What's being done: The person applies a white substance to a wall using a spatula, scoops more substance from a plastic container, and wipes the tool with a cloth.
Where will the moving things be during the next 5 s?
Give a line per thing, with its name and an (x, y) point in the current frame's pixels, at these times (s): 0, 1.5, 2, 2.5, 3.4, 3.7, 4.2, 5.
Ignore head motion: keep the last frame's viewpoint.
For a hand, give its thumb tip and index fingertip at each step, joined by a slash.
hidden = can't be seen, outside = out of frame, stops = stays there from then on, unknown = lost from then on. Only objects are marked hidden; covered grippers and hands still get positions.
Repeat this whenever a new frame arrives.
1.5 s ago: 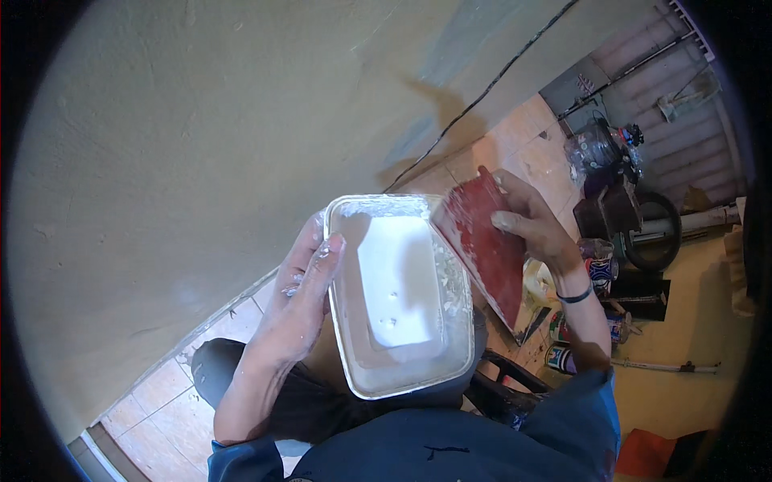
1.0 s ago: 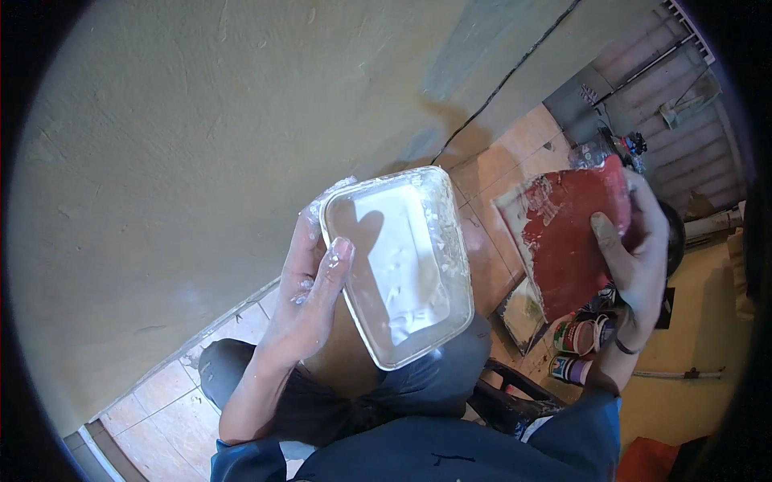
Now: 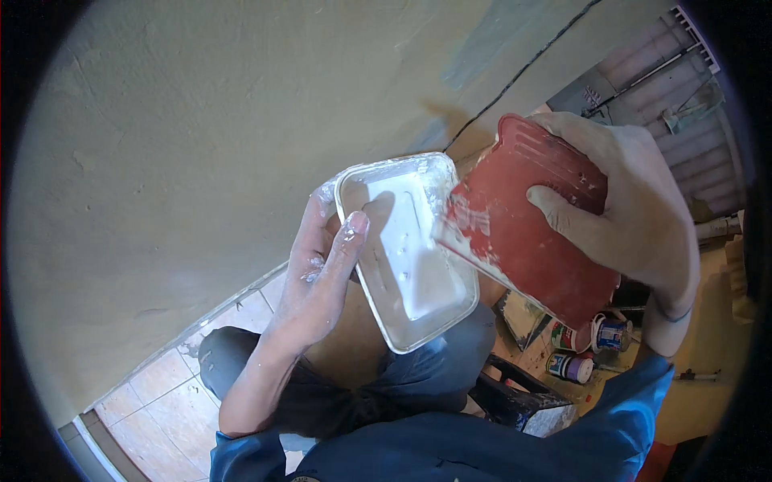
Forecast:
white plastic container of putty: (408, 249) (384, 237) (403, 246) (411, 247) (380, 263) (363, 263) (358, 265) (347, 271)
red plastic scraper: (526, 223) (477, 272) (505, 220) (529, 207) (528, 59) (512, 71) (462, 86) (525, 77)
left hand: (362, 213)/(362, 184) (351, 217)/(348, 184) (355, 213)/(352, 184) (350, 209)/(350, 189) (309, 232)/(317, 209) (297, 238)/(305, 216) (298, 243)/(304, 216) (284, 250)/(294, 225)
right hand: (550, 207)/(532, 132) (485, 245)/(486, 212) (535, 190)/(542, 158) (544, 170)/(555, 172) (566, 63)/(581, 50) (528, 121)/(545, 101) (438, 123)/(442, 88) (527, 125)/(526, 93)

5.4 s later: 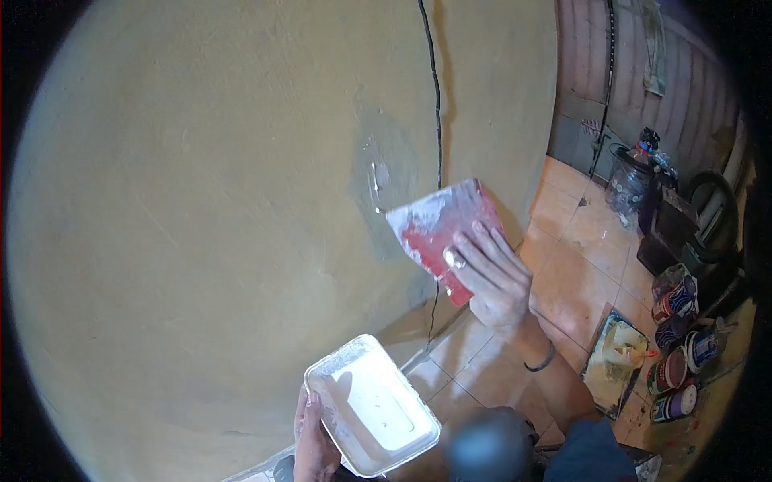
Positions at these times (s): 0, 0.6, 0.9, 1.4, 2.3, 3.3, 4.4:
red plastic scraper: (443, 235) (439, 174) (440, 237) (461, 229) (464, 217) (459, 189) (406, 200)
right hand: (470, 266)/(447, 248) (475, 228)/(449, 203) (466, 267)/(443, 251) (475, 255)/(477, 229) (459, 257)/(468, 214) (450, 236)/(458, 192) (423, 245)/(429, 196)

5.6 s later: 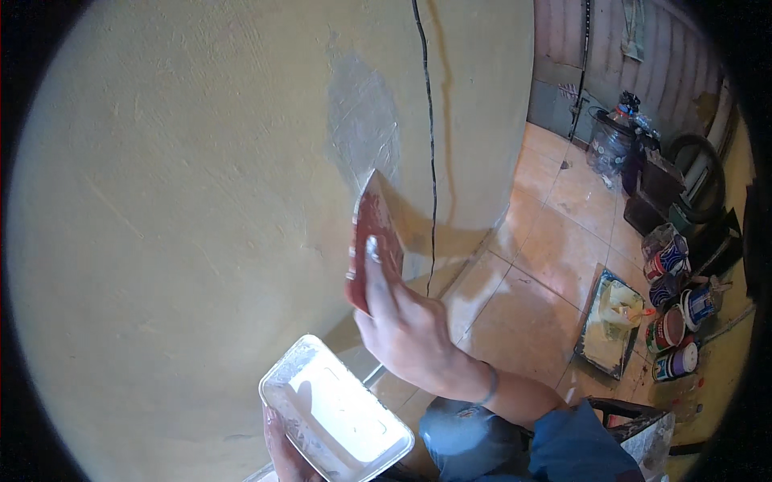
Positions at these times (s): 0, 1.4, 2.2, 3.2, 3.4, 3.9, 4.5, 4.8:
white plastic container of putty: hidden (328, 409) (335, 406) (338, 404) (339, 411) (345, 410) (350, 410) (237, 481)
red plastic scraper: (374, 239) (347, 221) (346, 187) (371, 394) (418, 387) (404, 382) (333, 348) hidden
right hand: (366, 300)/(377, 244) (370, 288)/(385, 227) (401, 255)/(405, 228) (395, 376)/(367, 352) (406, 366)/(391, 342) (404, 365)/(386, 340) (384, 338)/(360, 284) outside/(319, 469)

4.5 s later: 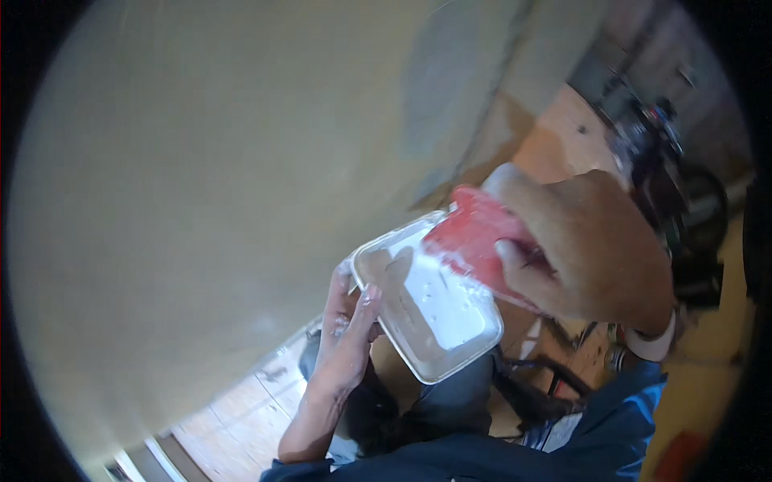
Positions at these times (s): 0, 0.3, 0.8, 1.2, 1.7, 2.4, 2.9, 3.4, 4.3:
white plastic container of putty: (428, 298) outside hidden hidden (667, 442) (624, 416) (624, 416) (638, 418) (627, 435)
red plastic scraper: (480, 243) (591, 404) hidden hidden (671, 451) (641, 450) (635, 449) (643, 435) (624, 436)
left hand: (379, 290)/(374, 258) (311, 321)/(347, 277) unknown
right hand: (519, 241)/(512, 204) (587, 340)/(617, 273) unknown

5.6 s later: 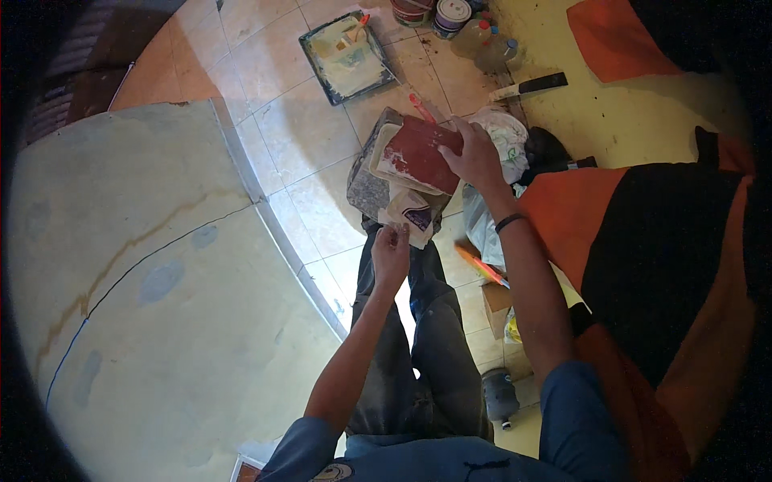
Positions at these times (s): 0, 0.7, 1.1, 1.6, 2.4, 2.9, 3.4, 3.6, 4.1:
red plastic scraper: (419, 155) (460, 175) (446, 175) stops
white wiping cloth: (409, 217) (392, 227) (389, 228) (361, 249) (372, 264) (381, 253) (388, 226) stops
left hand: (405, 225)/(402, 234) (391, 241)/(388, 252) (389, 243)/(386, 253) (373, 265)/(370, 275) (394, 274)/(394, 251) (403, 253)/(406, 255) (396, 218)/(403, 222) (402, 224)/(407, 219) (417, 233)/(415, 232)
right hand: (444, 141)/(455, 118) (481, 193)/(482, 186) (463, 198)/(466, 192) (411, 279)/(426, 239) (435, 253)/(422, 261) (428, 223)/(427, 238) (416, 217)/(419, 229) (420, 221)/(421, 228) (436, 210)/(432, 231)

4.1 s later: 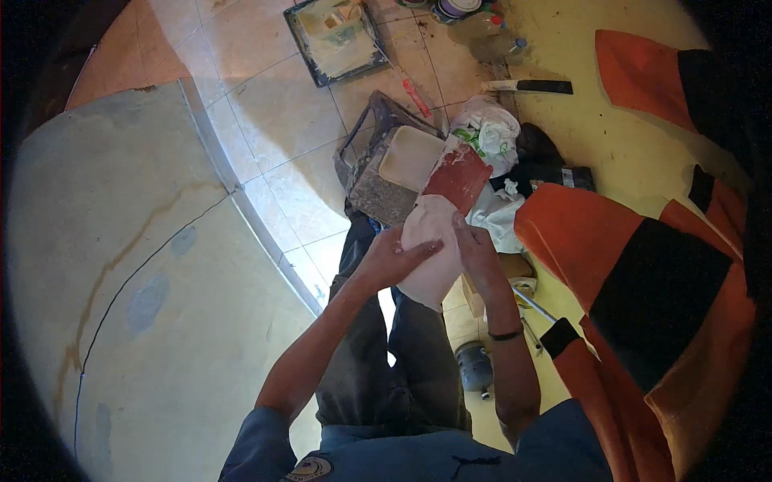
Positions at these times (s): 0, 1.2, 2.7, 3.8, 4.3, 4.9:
white wiping cloth: (431, 251) (428, 240) (427, 231) (425, 226) stops
left hand: (437, 246)/(428, 240) (410, 209)/(415, 210) (414, 205)/(413, 204) (418, 190)/(412, 204) (413, 186)/(408, 198) (418, 187)/(409, 195)
right hand: (451, 220)/(444, 238) (436, 215)/(430, 216) (425, 200)/(422, 196) (425, 189)/(430, 188) (428, 189)/(433, 184) (436, 189)/(441, 186)

